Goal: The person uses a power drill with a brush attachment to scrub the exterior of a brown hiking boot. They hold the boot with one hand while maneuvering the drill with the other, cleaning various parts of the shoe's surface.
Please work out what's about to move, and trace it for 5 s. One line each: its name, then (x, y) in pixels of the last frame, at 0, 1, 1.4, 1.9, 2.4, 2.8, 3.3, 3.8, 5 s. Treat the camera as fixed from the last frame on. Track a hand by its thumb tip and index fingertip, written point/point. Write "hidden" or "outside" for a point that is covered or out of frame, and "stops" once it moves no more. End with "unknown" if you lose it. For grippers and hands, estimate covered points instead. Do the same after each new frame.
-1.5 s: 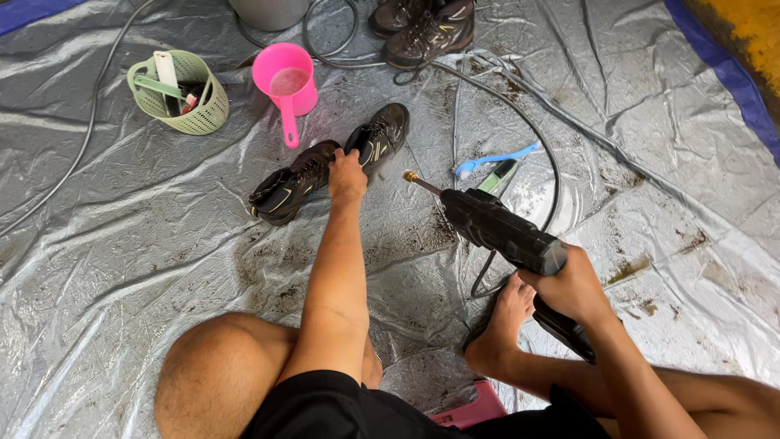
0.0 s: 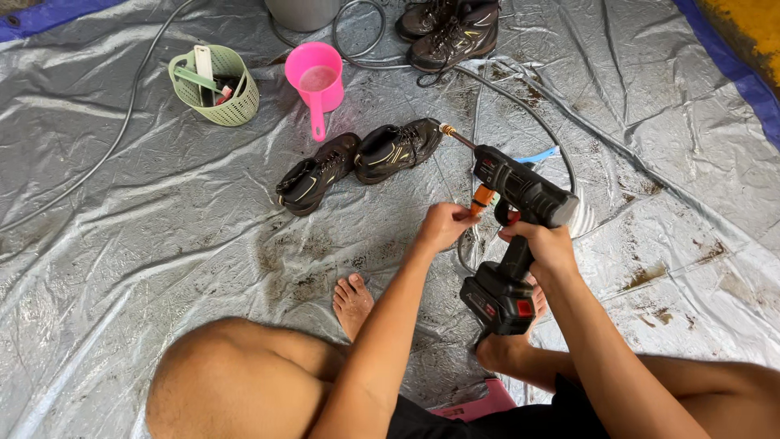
black cordless pressure washer gun: (522, 201) (500, 208) (500, 235) (522, 240) (535, 240) (525, 241) (511, 252) (519, 247) (534, 228)
dark brown hiking boot: (397, 150) (397, 150) (402, 142) (407, 150) (410, 149) (388, 134) (390, 137) (391, 140) (395, 147)
left hand: (484, 220)/(476, 221) (436, 204)/(407, 155) (383, 159)/(377, 141) (375, 153)/(387, 144) (393, 151)/(394, 148) (384, 140)/(388, 126) (407, 161)/(409, 132) (398, 141)/(390, 126) (380, 133)/(380, 128)
right hand: (500, 226)/(511, 214) (492, 240)/(504, 227) (530, 277)/(525, 249) (548, 274)/(543, 249) (564, 279)/(553, 259) (547, 282)/(550, 265) (538, 282)/(527, 266) (546, 258)/(531, 237) (573, 241)/(548, 220)

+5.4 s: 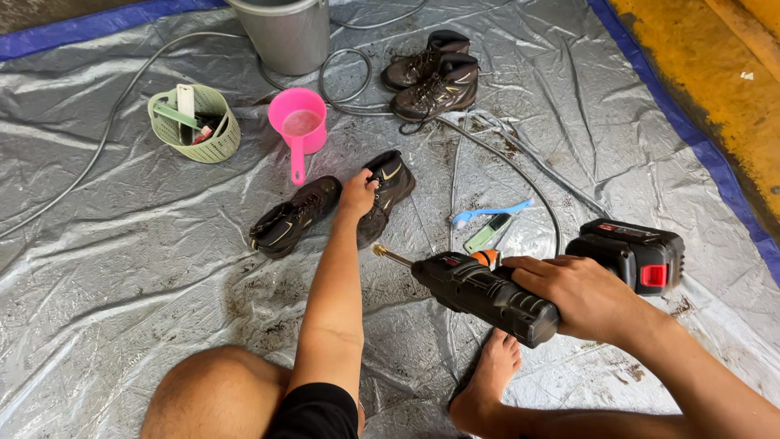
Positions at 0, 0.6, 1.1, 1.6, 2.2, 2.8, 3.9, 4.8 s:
black cordless pressure washer gun: (502, 296) (526, 255) (508, 259) (501, 254) (503, 257) (512, 265) (565, 294) (530, 302)
dark brown hiking boot: (384, 194) (389, 199) (388, 215) (388, 215) (388, 215) (388, 215) (396, 196) (387, 205)
left hand: (375, 181)/(373, 180) (392, 199)/(392, 192) (452, 275)/(453, 272) (456, 278)/(449, 283) (456, 282)/(451, 293) (460, 285)/(454, 297) (370, 244)/(390, 206) (371, 270)/(364, 240)
right hand: (530, 309)/(513, 282) (531, 296)/(536, 280) (488, 272)/(499, 264) (479, 265)/(489, 257) (482, 269)/(491, 265) (484, 277)/(497, 274) (550, 326)/(550, 318) (525, 338)/(519, 331)

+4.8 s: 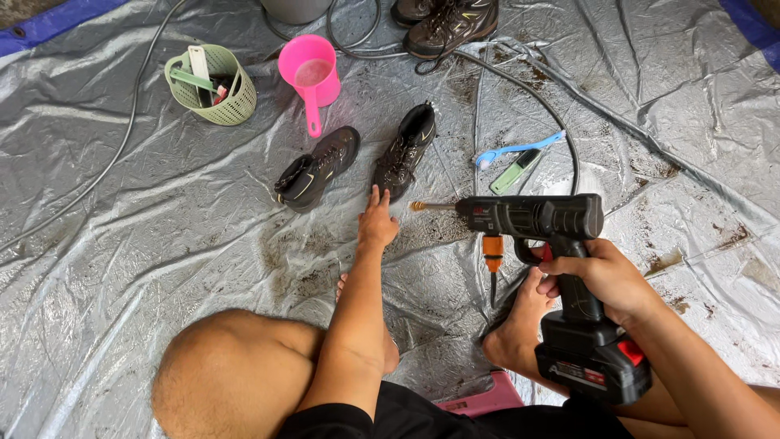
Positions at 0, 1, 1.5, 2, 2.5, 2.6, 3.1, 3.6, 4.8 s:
black cordless pressure washer gun: (551, 232) (533, 222) (519, 222) (518, 213) (520, 205) (525, 204) (530, 202) (526, 210) (517, 231)
dark brown hiking boot: (405, 151) (414, 145) (400, 142) (404, 141) (405, 139) (406, 139) (406, 139) (405, 129) (403, 158)
left hand: (394, 218)/(385, 189) (421, 156)/(416, 123) (386, 130)/(386, 126) (388, 127)/(387, 125) (393, 125)/(391, 118) (393, 126)/(391, 118) (394, 126)/(392, 118) (402, 152)/(387, 101) (374, 150)/(368, 138)
right hand: (546, 268)/(540, 262) (569, 262)/(568, 251) (560, 259)/(537, 217) (564, 252)/(551, 238) (544, 247)/(549, 233) (549, 244)/(554, 232) (551, 242)/(556, 228) (555, 253)/(560, 243) (564, 262)/(544, 239)

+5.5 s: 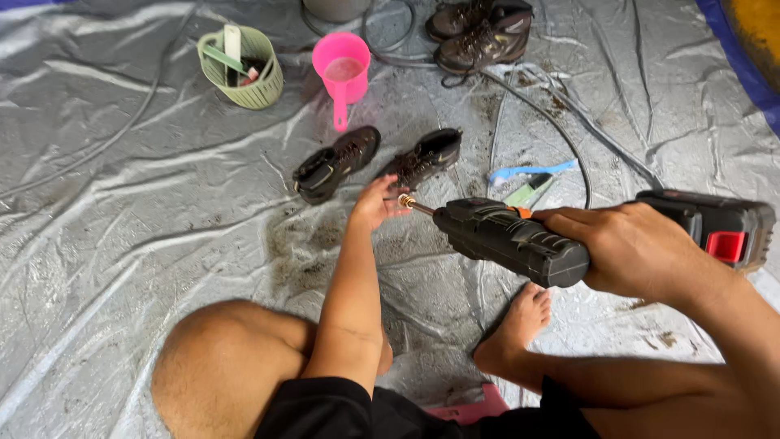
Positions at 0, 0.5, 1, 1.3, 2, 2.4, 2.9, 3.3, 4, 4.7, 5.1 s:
black cordless pressure washer gun: (526, 241) (540, 239) (546, 233) (545, 231) (527, 196) (513, 232) (520, 241) (527, 233) (565, 215) (605, 179) (609, 168)
dark brown hiking boot: (419, 162) (419, 162) (419, 162) (419, 162) (419, 162) (426, 157) (421, 157) (427, 153) (423, 142) stops
left hand: (394, 178)/(397, 179) (396, 183)/(398, 178) (405, 187)/(395, 179) (408, 184)/(396, 177) (455, 147)/(446, 135) (434, 180)/(432, 164) (433, 186)/(430, 152) (413, 181)/(426, 152) (403, 174)/(417, 128) stops
right hand: (594, 262)/(538, 217) (601, 269)/(557, 221) (606, 254)/(573, 228) (604, 257)/(565, 214) (519, 227)/(522, 224) (505, 279)/(515, 265) (518, 284)/(551, 240) (575, 263)/(548, 232) (611, 238)/(581, 200) (605, 212)/(609, 198) (592, 188)/(597, 187)

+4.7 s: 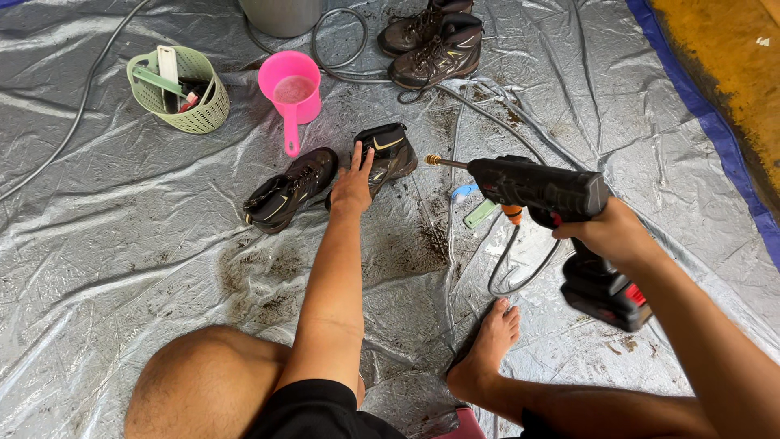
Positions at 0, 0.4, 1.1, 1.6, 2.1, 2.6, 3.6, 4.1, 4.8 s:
black cordless pressure washer gun: (555, 202) (557, 195) (550, 212) (522, 227) (518, 223) (495, 217) (481, 247) (452, 272) (447, 295)
dark brown hiking boot: (379, 161) (380, 159) (378, 155) (379, 158) (380, 161) (360, 145) (360, 153) stops
left hand: (357, 196)/(370, 149) (359, 192)/(370, 148) (361, 190)/(352, 156) (361, 195)/(337, 187) (363, 192)/(341, 190) (349, 173)/(334, 183) (362, 188)/(345, 190) stops
right hand: (557, 236)/(560, 220) (542, 216)/(547, 213) (540, 243)/(541, 236) (516, 260)/(521, 245) (509, 252)/(512, 236) (490, 253)/(497, 237) (486, 286)/(498, 275) (477, 317)/(478, 290) (485, 321)/(463, 298)

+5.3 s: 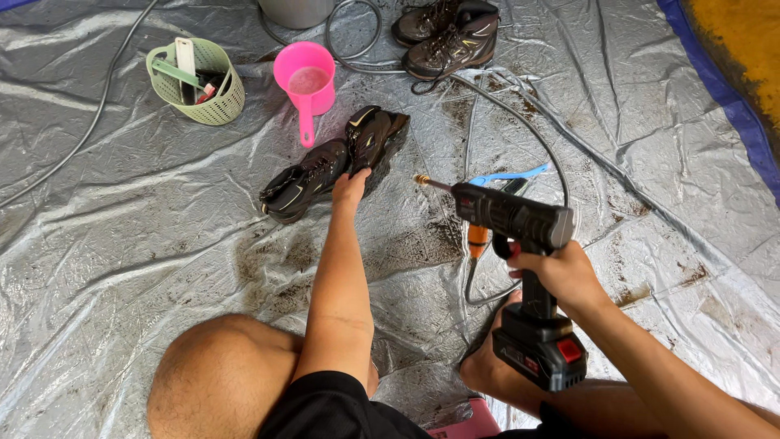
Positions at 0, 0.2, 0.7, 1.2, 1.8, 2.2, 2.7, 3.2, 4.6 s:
black cordless pressure washer gun: (522, 229) (526, 216) (553, 211) (550, 203) (551, 200) (539, 206) (528, 208) (525, 207) (516, 224)
left hand: (372, 168)/(353, 176) (374, 167)/(350, 176) (372, 175)/(350, 158) (373, 179)/(350, 163) (370, 176)/(347, 164) (370, 174)/(346, 163) (370, 174)/(347, 164) stops
right hand: (497, 261)/(505, 253) (515, 248)/(517, 236) (528, 238)/(535, 229) (530, 229)/(532, 220) (531, 223)/(532, 216) (520, 231)/(522, 224) (511, 236)/(516, 228) (510, 234)/(516, 223) (507, 256)/(511, 244)

